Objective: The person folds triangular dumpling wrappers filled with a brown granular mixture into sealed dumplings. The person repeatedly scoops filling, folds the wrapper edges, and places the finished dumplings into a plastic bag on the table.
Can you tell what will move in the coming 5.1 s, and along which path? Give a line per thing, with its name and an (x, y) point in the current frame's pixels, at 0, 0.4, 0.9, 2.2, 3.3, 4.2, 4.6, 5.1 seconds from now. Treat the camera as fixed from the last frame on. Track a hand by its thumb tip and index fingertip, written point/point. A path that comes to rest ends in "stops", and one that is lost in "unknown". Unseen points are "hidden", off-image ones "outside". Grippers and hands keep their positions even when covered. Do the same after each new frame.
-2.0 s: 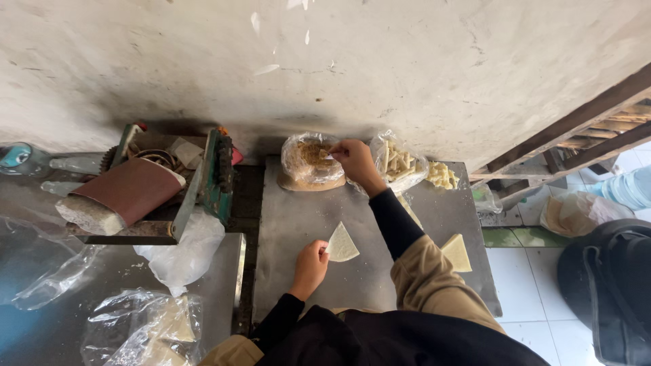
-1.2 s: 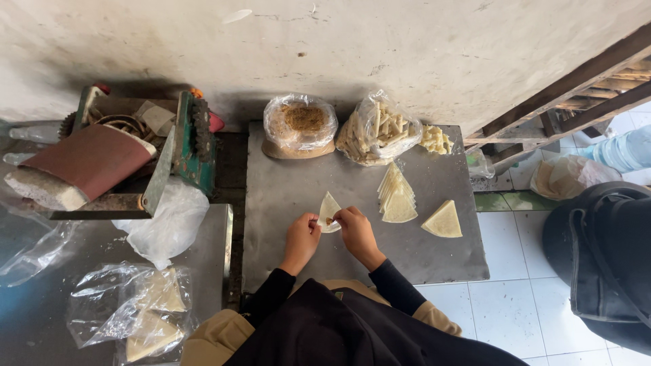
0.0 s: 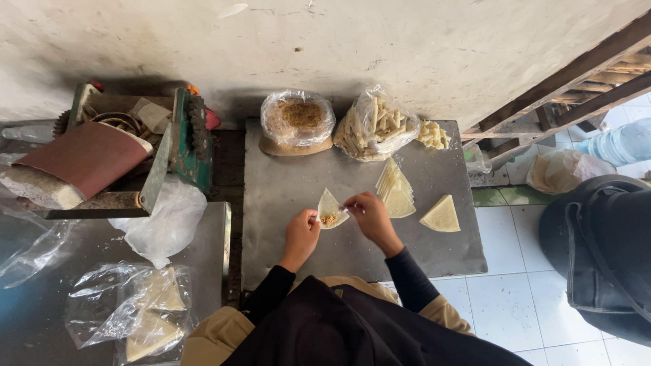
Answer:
small white plastic scoop: (345, 209) (318, 126) (298, 115) stops
left hand: (318, 221)/(316, 214) (311, 219)/(315, 211) (325, 220)/(322, 214) (329, 223)/(328, 218) (326, 221)/(323, 218) (327, 212)/(322, 213) (323, 205)/(321, 205) (322, 206)/(316, 205)
right hand: (350, 207)/(346, 205) (323, 129)/(323, 122) (341, 207)/(343, 195) (332, 225)/(328, 214) (334, 218)/(334, 215) (334, 210)/(334, 207) (331, 206)/(333, 203) (331, 202)/(335, 201)

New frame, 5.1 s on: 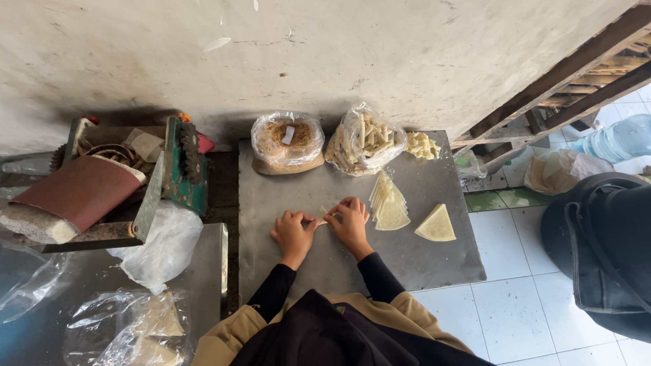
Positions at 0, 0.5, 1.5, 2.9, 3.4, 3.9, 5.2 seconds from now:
triangular dumpling wrapper: (320, 219) (322, 219) (362, 179) hidden hidden hidden hidden
triangular dumpling wrapper: hidden hidden hidden (382, 194) (333, 221) stops
left hand: (317, 222)/(311, 222) (320, 220)/(315, 220) (303, 211)/(295, 203) (354, 210)/(359, 214) (320, 223)/(320, 221) (323, 223)/(321, 218) (324, 227)/(320, 221)
right hand: (325, 218)/(330, 216) (329, 219)/(328, 216) (367, 185)/(363, 188) (382, 197)/(381, 192) (319, 164)/(316, 159) (288, 141)/(287, 131) (299, 127)/(298, 123)

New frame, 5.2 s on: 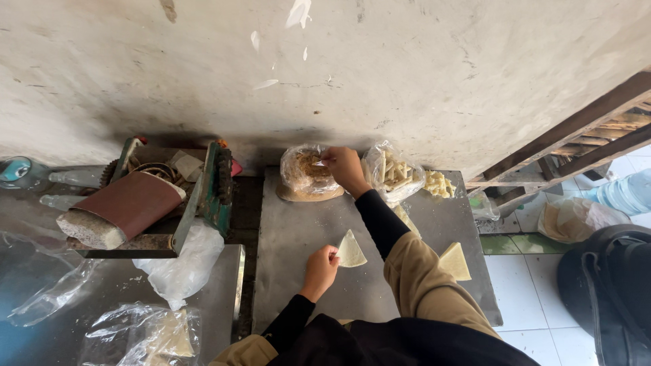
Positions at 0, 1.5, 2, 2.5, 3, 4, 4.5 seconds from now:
small white plastic scoop: (319, 162) (352, 261) (352, 222) (311, 167) stops
right hand: (324, 161)/(323, 157) (361, 269)/(360, 267) (360, 225)/(358, 221) (353, 222)/(357, 219) (360, 265)/(367, 262) (354, 271)/(350, 260) (349, 266)/(348, 262)

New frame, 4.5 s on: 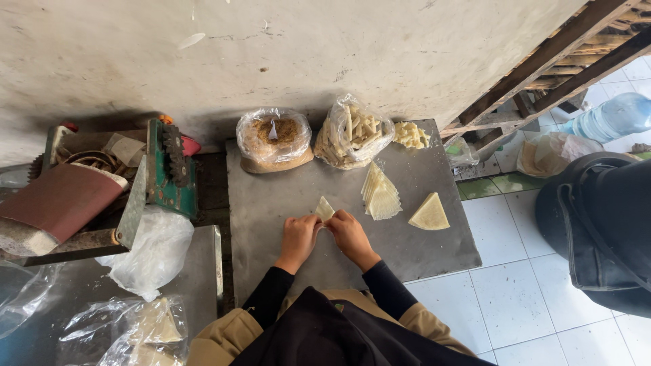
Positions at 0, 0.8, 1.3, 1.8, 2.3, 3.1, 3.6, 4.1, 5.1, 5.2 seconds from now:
triangular dumpling wrapper: (323, 212) (323, 212) (324, 209) (323, 209) (322, 207) (322, 211) (319, 205) (363, 167) hidden hidden
left hand: (322, 223)/(319, 224) (323, 221)/(319, 223) (322, 214)/(318, 215) (321, 216)/(313, 217) (323, 213)/(317, 214) (319, 212)/(316, 214) (315, 198)/(307, 193) (302, 204)/(298, 198) (349, 229)/(365, 215) (356, 226)/(367, 212)
right hand: (327, 227)/(326, 223) (331, 224)/(332, 220) (328, 217)/(331, 212) (327, 214)/(332, 210) (330, 214)/(330, 210) (328, 211)/(327, 208) (322, 196)/(328, 193) (363, 173)/(361, 173) (377, 210)/(379, 208) (387, 202)/(389, 202)

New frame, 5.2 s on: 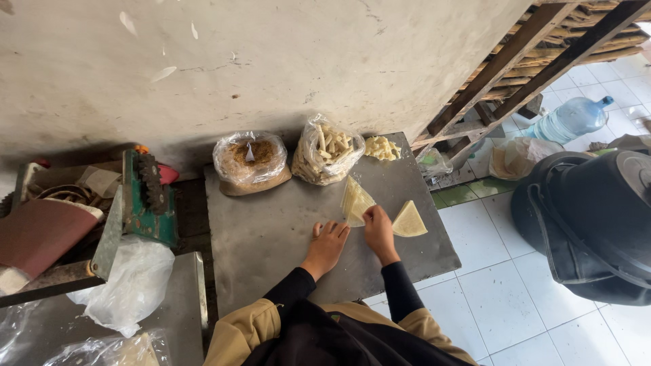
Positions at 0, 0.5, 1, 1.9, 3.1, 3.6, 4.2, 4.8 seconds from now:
small white plastic scoop: (249, 154) (249, 154) (249, 154) (252, 146) (256, 148) (291, 216) (298, 241) (311, 227)
triangular dumpling wrapper: (362, 203) (364, 177) (303, 236) (293, 235) (316, 228) (303, 236) stops
left hand: (338, 242)/(347, 227) (332, 232)/(336, 229) (300, 242)/(292, 242) (295, 242)/(287, 240) (311, 233)/(310, 220) (295, 245)/(290, 234) (291, 242)/(290, 243) (293, 242)/(290, 244)
right hand: (365, 215)/(368, 215) (362, 187)/(361, 185) (298, 192)/(298, 190) (254, 139)/(249, 135) (258, 148)/(257, 143) (298, 215)/(296, 210) (311, 241)/(302, 239) (312, 225)/(310, 222)

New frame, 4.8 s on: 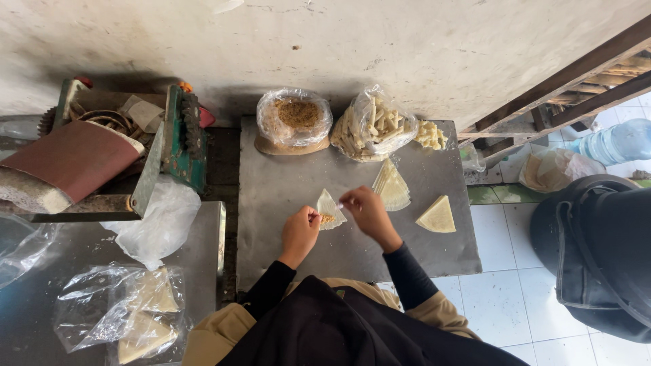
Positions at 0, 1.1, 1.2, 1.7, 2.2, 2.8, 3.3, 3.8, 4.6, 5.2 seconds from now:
small white plastic scoop: (341, 205) (292, 120) stops
left hand: (320, 216)/(315, 217) (325, 219)/(322, 216) (326, 220)/(322, 216) (326, 229)/(326, 219) (323, 232)/(324, 225) (330, 231)/(323, 221) (323, 213)/(320, 213) (323, 215)/(314, 216) (321, 210)/(317, 209) (324, 217)/(317, 216)
right hand: (344, 204)/(342, 200) (340, 221)/(343, 217) (339, 222)/(341, 215) (331, 226)/(325, 216) (330, 220)/(325, 217) (329, 220)/(327, 216) (326, 214)/(330, 210) (326, 214)/(331, 212) (329, 209)/(332, 205) (332, 214)/(336, 211)

